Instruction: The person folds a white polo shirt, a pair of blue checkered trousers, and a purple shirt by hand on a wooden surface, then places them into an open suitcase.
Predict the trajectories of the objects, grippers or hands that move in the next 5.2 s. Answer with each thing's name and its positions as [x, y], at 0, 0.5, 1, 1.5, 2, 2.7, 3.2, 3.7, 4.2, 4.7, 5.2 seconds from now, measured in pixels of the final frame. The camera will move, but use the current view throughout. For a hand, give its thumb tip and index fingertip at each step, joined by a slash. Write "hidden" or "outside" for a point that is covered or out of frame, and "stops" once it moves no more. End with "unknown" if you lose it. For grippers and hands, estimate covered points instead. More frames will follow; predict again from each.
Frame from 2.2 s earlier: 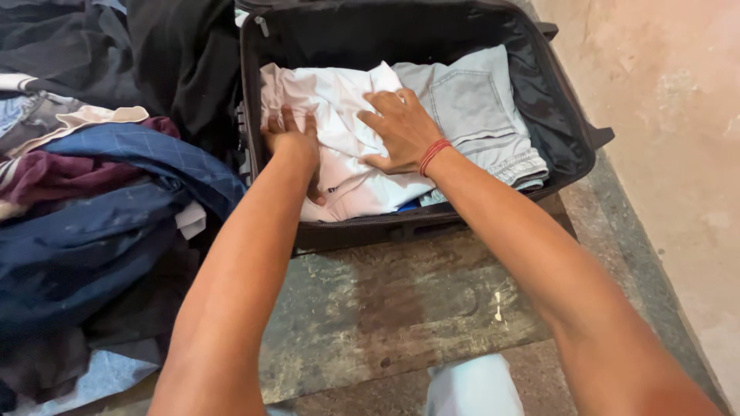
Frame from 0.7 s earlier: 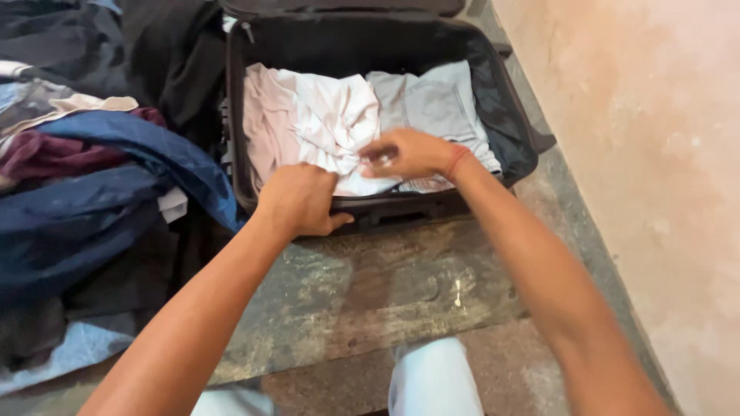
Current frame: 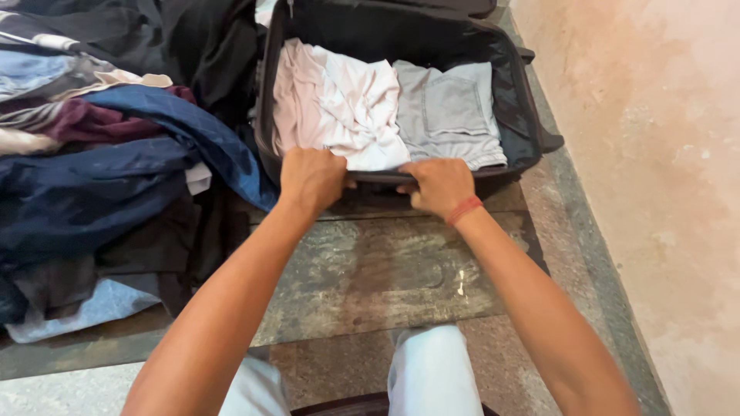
open black suitcase: [395, 102] [390, 94] [388, 91] [391, 90] [391, 98] [397, 107] [392, 139] stops
blue checkered trousers: [187, 125] [187, 125] [187, 125] [187, 125] [187, 125] [187, 125] [187, 125] [187, 125] [187, 125] [187, 125] [204, 159]
left hand: [354, 187]/[332, 179] [350, 175]/[330, 170] [350, 175]/[330, 169] [352, 177]/[332, 172] [346, 174]/[331, 170] [352, 170]/[332, 154] [270, 171]/[257, 122] [187, 182]/[139, 167] [129, 177]/[127, 174] [227, 190]/[221, 183] [204, 162]/[194, 159]
right hand: [399, 191]/[402, 175] [399, 180]/[400, 164] [395, 181]/[401, 159] [397, 181]/[404, 156] [393, 188]/[410, 138] [352, 256]/[372, 223] stops

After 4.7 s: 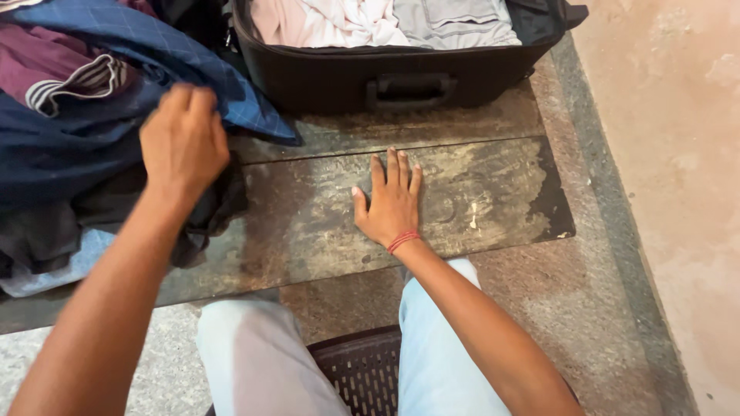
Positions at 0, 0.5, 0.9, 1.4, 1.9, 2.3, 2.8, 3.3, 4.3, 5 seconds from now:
blue checkered trousers: [168, 52] [192, 80] [179, 116] [151, 106] [164, 131] [260, 124] [346, 172] [355, 179] [362, 196] [274, 184]
left hand: [219, 113]/[211, 104] [192, 85]/[181, 82] [255, 139]/[245, 149] [259, 164]/[252, 173] [160, 163]/[70, 100] [147, 146]/[58, 85] [181, 132]/[167, 97] [320, 163]/[335, 174] [396, 255]/[372, 205] [62, 174]/[108, 133]
right hand: [357, 192]/[377, 156] [359, 192]/[381, 156] [358, 191]/[379, 156] [271, 197]/[260, 145] [310, 219]/[328, 216] [476, 229]/[470, 215] [614, 216]/[612, 214] [432, 196]/[462, 120] [405, 228]/[385, 204] [401, 227]/[392, 172]

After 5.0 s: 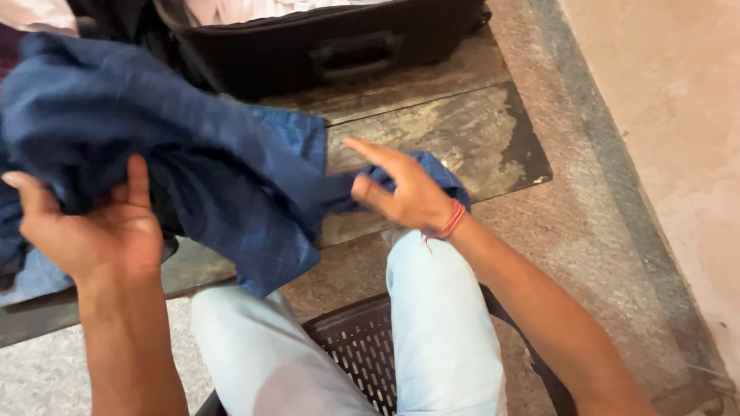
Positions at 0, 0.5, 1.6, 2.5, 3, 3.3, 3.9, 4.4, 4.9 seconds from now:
blue checkered trousers: [214, 162] [205, 180] [303, 177] [299, 184] [313, 189] [274, 72] [316, 165] stops
left hand: [7, 179]/[52, 136] outside/[29, 158] [166, 204]/[152, 203] [158, 204]/[151, 206] [205, 194]/[175, 196] [105, 106]/[87, 90] [137, 243]/[141, 230] [111, 249]/[115, 243] [93, 266]/[97, 252]
right hand: [354, 191]/[346, 141] [315, 222]/[302, 209] [421, 165]/[426, 130] [419, 165]/[436, 137] [453, 170]/[458, 147] [520, 54]/[534, 57] [552, 132]/[547, 128] [572, 134]/[565, 117] [579, 151]/[573, 123]

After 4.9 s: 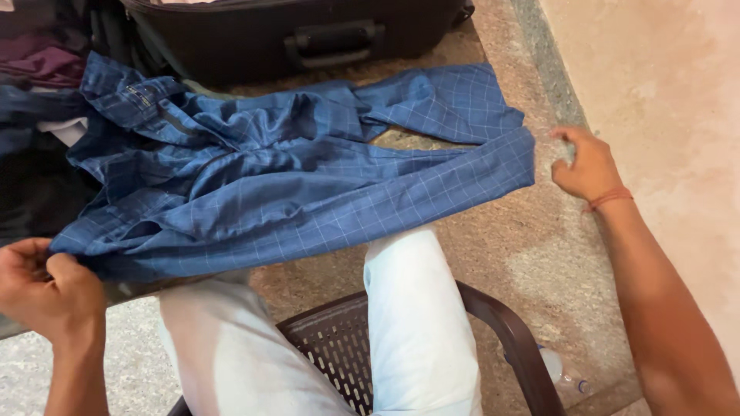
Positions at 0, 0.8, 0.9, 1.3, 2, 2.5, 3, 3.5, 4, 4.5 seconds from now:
blue checkered trousers: [295, 173] [304, 189] [302, 193] [311, 204] [304, 208] [287, 200] [279, 198] [289, 184] [289, 184] [292, 178]
left hand: [59, 276]/[62, 261] [66, 261]/[51, 260] [90, 268]/[69, 257] [169, 137]/[171, 107] [139, 172]/[108, 184] [134, 133]/[108, 117] [190, 146]/[160, 121] [203, 186]/[180, 149] [183, 333]/[180, 293] [83, 286]/[77, 271]
right hand: [559, 160]/[553, 132] [574, 211]/[575, 201] [562, 228]/[557, 212] [515, 123]/[519, 99] [534, 99]/[530, 109] [519, 90]/[516, 90] [473, 44]/[494, 37] [467, 90]/[484, 58] [493, 247]/[495, 215] [579, 197]/[573, 186]

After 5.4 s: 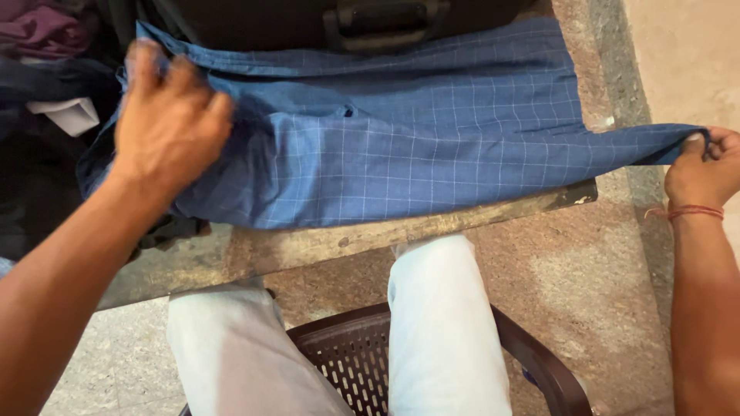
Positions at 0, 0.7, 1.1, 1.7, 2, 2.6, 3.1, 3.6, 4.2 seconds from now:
blue checkered trousers: [341, 141] [306, 130] [288, 129] [299, 138] [305, 162] [295, 158] [295, 158] [295, 158] [306, 159]
left hand: [224, 129]/[213, 110] [192, 127]/[155, 109] [202, 134]/[169, 109] [214, 152]/[185, 118] [215, 159]/[185, 119] [232, 174]/[184, 107] [224, 193]/[179, 122] [217, 191]/[174, 122] [212, 191]/[172, 123]
right hand: [694, 142]/[697, 136] [639, 61]/[645, 59] [578, 14]/[579, 16] [731, 25]/[717, 16] [647, 43]/[649, 30] [431, 147]/[482, 80] [533, 140]/[588, 105] [566, 124]/[597, 120] [586, 141]/[604, 133]

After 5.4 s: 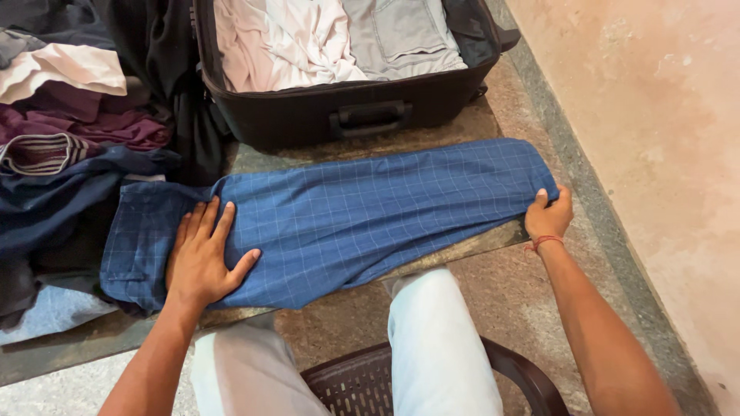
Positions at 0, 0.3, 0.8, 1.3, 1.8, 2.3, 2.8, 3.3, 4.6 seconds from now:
blue checkered trousers: [324, 225] [325, 227] [324, 226] [324, 224] [330, 218] [314, 217] [304, 211] [294, 215] [261, 219]
left hand: [256, 251]/[227, 203] [256, 251]/[227, 203] [257, 250]/[227, 202] [256, 250]/[226, 202] [272, 266]/[262, 241] [282, 293]/[297, 270] [278, 252]/[282, 241] [306, 252]/[291, 240] [370, 287]/[354, 236]
right hand: [543, 191]/[551, 187] [543, 192]/[550, 189] [542, 191]/[550, 188] [542, 191]/[549, 188] [546, 183]/[561, 175] [543, 181]/[554, 173] [538, 180]/[554, 174] [436, 192]/[420, 173] [409, 208]/[410, 183]

